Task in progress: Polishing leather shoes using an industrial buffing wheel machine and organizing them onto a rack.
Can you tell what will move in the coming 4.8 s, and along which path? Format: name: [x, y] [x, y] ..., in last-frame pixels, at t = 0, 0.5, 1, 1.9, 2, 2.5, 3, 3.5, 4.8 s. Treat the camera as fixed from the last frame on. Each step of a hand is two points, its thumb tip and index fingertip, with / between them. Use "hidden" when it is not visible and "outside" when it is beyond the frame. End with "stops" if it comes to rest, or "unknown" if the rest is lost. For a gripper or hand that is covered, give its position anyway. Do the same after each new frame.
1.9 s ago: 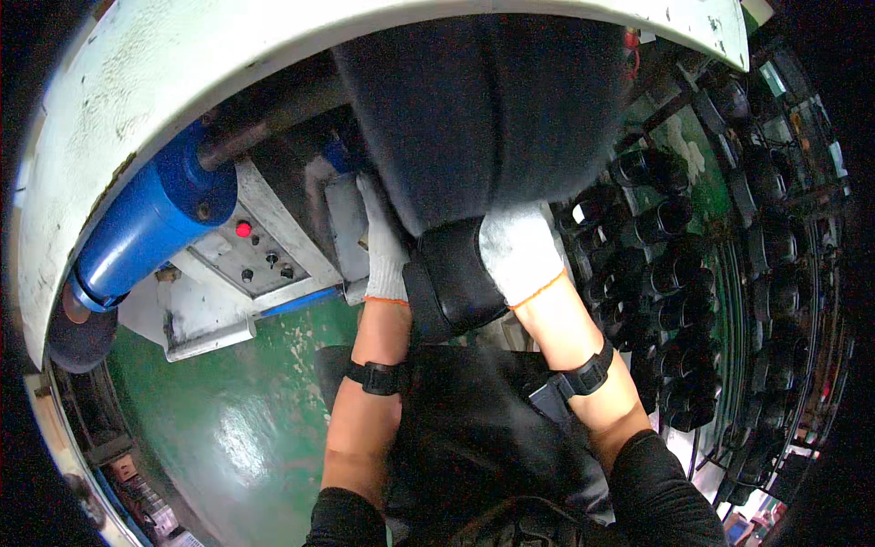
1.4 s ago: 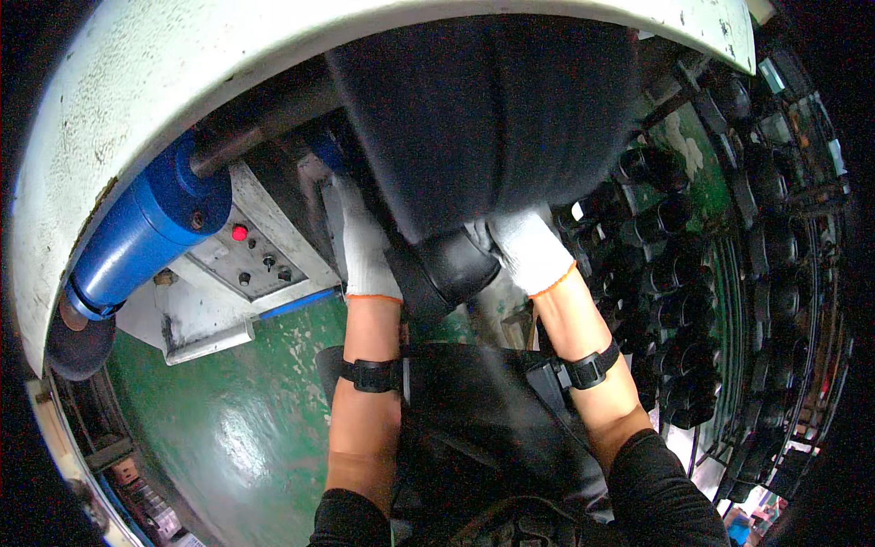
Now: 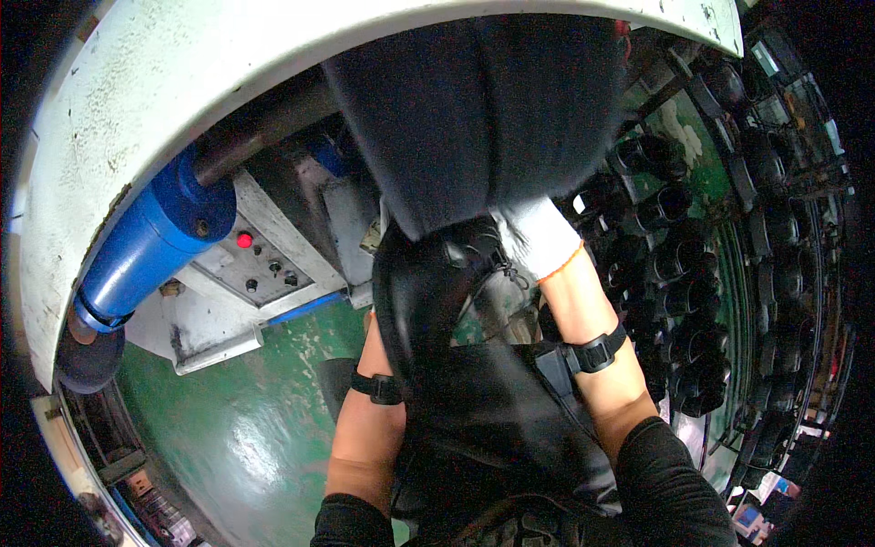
black leather lace-up shoe: [427, 290] [436, 265] [475, 242] [400, 230] [400, 231] [519, 234] [511, 226] [521, 237] [702, 453]
left hand: [423, 196]/[429, 185] [467, 240]/[468, 214] [450, 223]/[445, 204] [340, 188]/[359, 158] [338, 186]/[358, 155] [430, 190]/[462, 163] [436, 172]/[469, 149] [451, 192]/[512, 174] [674, 416]/[677, 397]
right hand: [500, 202]/[479, 184] [531, 190]/[522, 169] [543, 211]/[533, 203] [458, 239]/[445, 218] [457, 231]/[444, 209] [524, 210]/[518, 191] [519, 217]/[515, 201] [501, 278]/[505, 265] [710, 448]/[714, 440]

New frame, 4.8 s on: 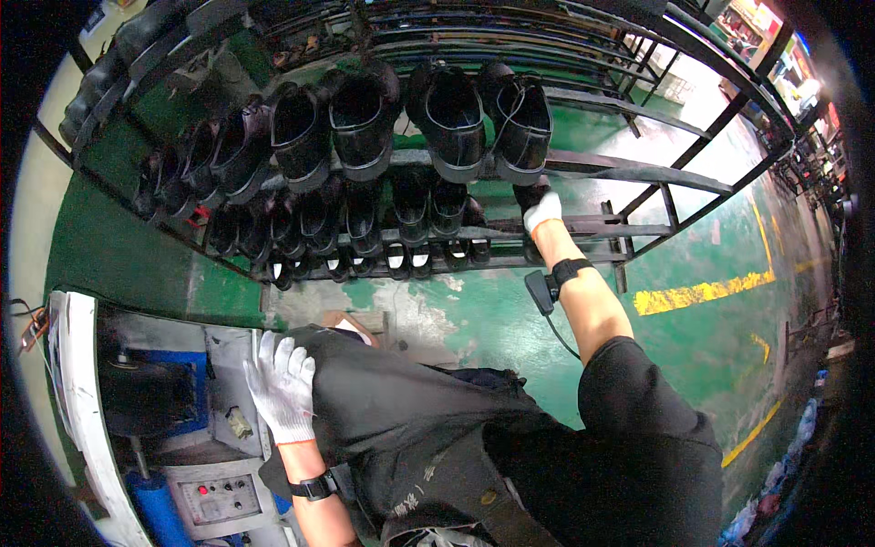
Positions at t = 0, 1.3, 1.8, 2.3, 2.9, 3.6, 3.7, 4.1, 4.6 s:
black leather lace-up shoe: [530, 198] [512, 199] stops
black leather lace-up shoe: [448, 205] [278, 385] [245, 403] [247, 398] [241, 405] [256, 405] [258, 409] [257, 418] [237, 420]
left hand: [246, 361]/[271, 332] [212, 423]/[220, 384] [202, 443]/[202, 406] [189, 429]/[182, 400] [179, 433]/[180, 411] [182, 428]/[189, 410] [177, 428]/[185, 411] [176, 415]/[180, 398] [177, 414]/[176, 399]
right hand: [532, 184]/[527, 176] [299, 455]/[309, 435] [198, 394]/[199, 407] [206, 392]/[204, 387] [198, 388]/[197, 384] [190, 384]/[179, 379] [189, 381]/[178, 374] [192, 372]/[182, 368] [190, 365]/[180, 361]

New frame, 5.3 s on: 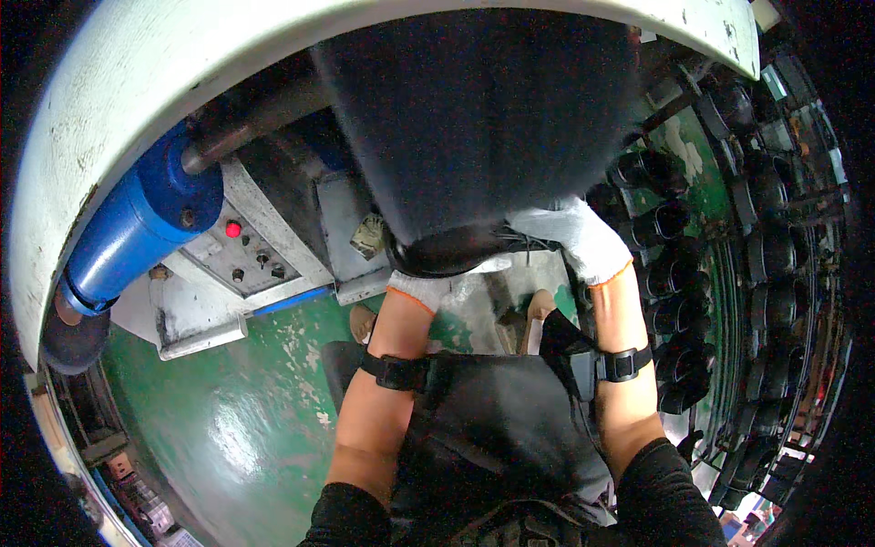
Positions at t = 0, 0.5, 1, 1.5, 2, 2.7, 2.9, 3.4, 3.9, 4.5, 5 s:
black leather lace-up shoe: [458, 249] [415, 249] [445, 269] [532, 252] [500, 250] [493, 303] [562, 396] [667, 450] [685, 430] [684, 439] [684, 439]
black leather lace-up shoe: [685, 391] [685, 391] [685, 391] [685, 391] [685, 391] [685, 391] [685, 391] [685, 391] [685, 391] [680, 454] [530, 382]
left hand: [521, 243]/[503, 209] [359, 188]/[389, 159] [344, 193]/[372, 169] [438, 178]/[468, 160] [409, 184]/[435, 161] [415, 261]/[510, 242] [489, 347]/[568, 317] [605, 426]/[631, 414] [608, 426]/[622, 410] [602, 426]/[615, 412] [480, 333]/[511, 301]
right hand: [523, 218]/[509, 197] [493, 251]/[481, 246] [460, 227]/[453, 198] [542, 205]/[536, 190] [490, 218]/[484, 208] [489, 350]/[480, 345] [563, 446]/[555, 434] [667, 458]/[673, 449] [684, 417]/[684, 414] [695, 456]/[680, 462] [569, 411]/[546, 406]

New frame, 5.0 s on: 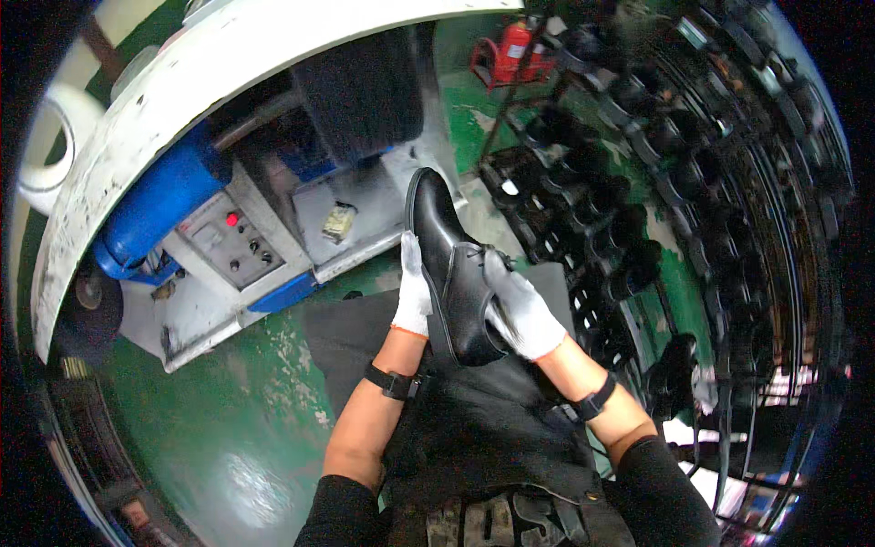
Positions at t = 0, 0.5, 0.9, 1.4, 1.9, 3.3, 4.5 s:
black leather lace-up shoe: [451, 271] [388, 225] [380, 226] [373, 218] [379, 221] [386, 199] [329, 190]
left hand: [400, 232]/[429, 222] [352, 181]/[392, 175] [324, 180]/[349, 166] [324, 194]/[341, 179] [321, 193]/[337, 183] [372, 181]/[372, 169] [285, 182]/[295, 165]
right hand: [474, 268]/[467, 285] [405, 182]/[406, 182] [408, 171]/[408, 168] [394, 171]/[395, 171] [399, 168]/[394, 154] [433, 141]/[423, 140] [361, 181]/[352, 167]

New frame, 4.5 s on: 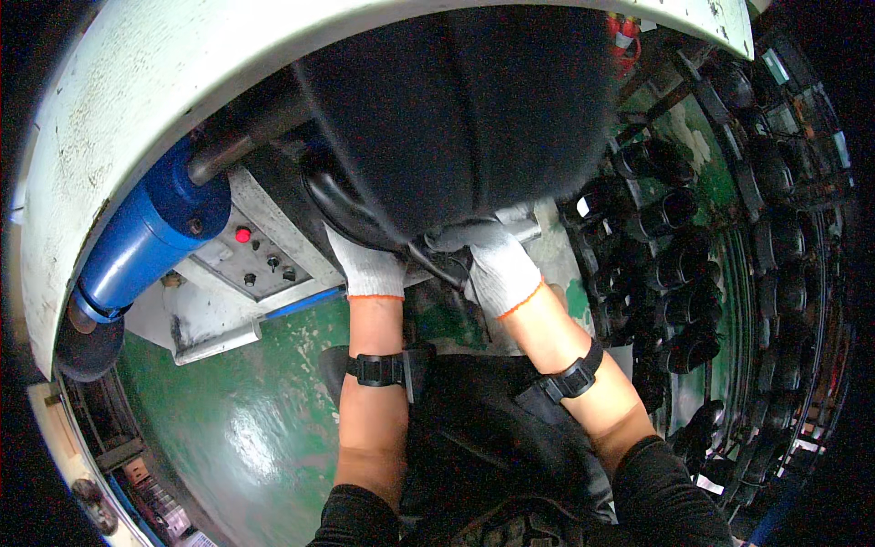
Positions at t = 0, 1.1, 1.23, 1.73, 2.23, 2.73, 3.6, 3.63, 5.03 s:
black leather lace-up shoe: [383, 226] [520, 228] [515, 224] [493, 242] [528, 339] [692, 400] [698, 383] stops
black leather lace-up shoe: [689, 351] [689, 351] [689, 351] [689, 351] [689, 351] [689, 351] [701, 358] [701, 366] [471, 285]
left hand: [318, 200]/[334, 171] [476, 197]/[477, 170] [444, 194]/[471, 165] [416, 197]/[469, 177] [459, 288]/[566, 274] [600, 395]/[621, 376] [586, 396]/[602, 387] [582, 395]/[599, 388] [387, 215]/[439, 194]
right hand: [435, 232]/[421, 202] [535, 203]/[525, 197] [522, 205]/[508, 191] [480, 269]/[473, 263] [519, 412]/[513, 399] [701, 412]/[705, 403] [683, 364]/[684, 364] [689, 369]/[689, 369] [516, 215]/[484, 204]

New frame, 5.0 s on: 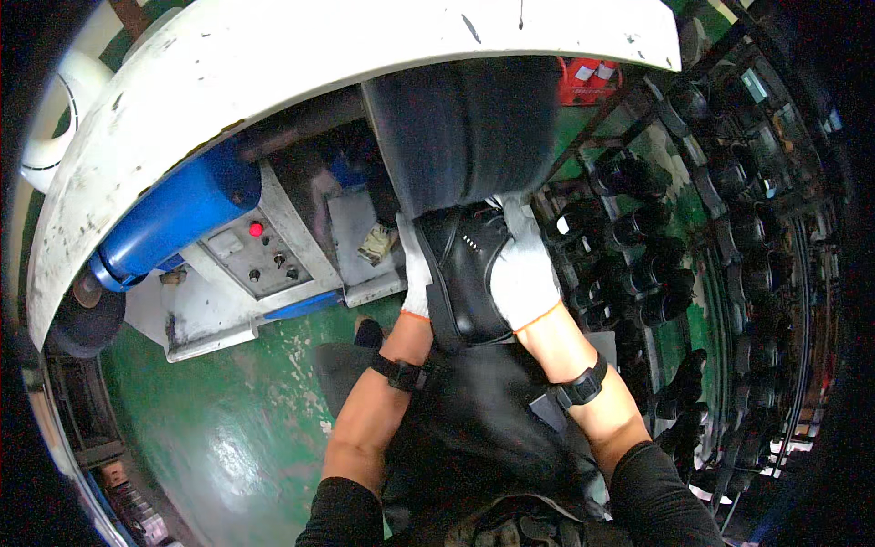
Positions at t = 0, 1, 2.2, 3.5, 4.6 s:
black leather lace-up shoe: [465, 273] [436, 244] [424, 283] [444, 243] [470, 263]
left hand: [396, 214]/[439, 201] [383, 207]/[403, 195] [428, 227]/[440, 210] [440, 212]/[447, 191] [387, 200]/[407, 188]
right hand: [503, 212]/[477, 205] [474, 214]/[471, 206] [489, 194]/[484, 170] [502, 218]/[492, 217] [483, 210]/[479, 195]

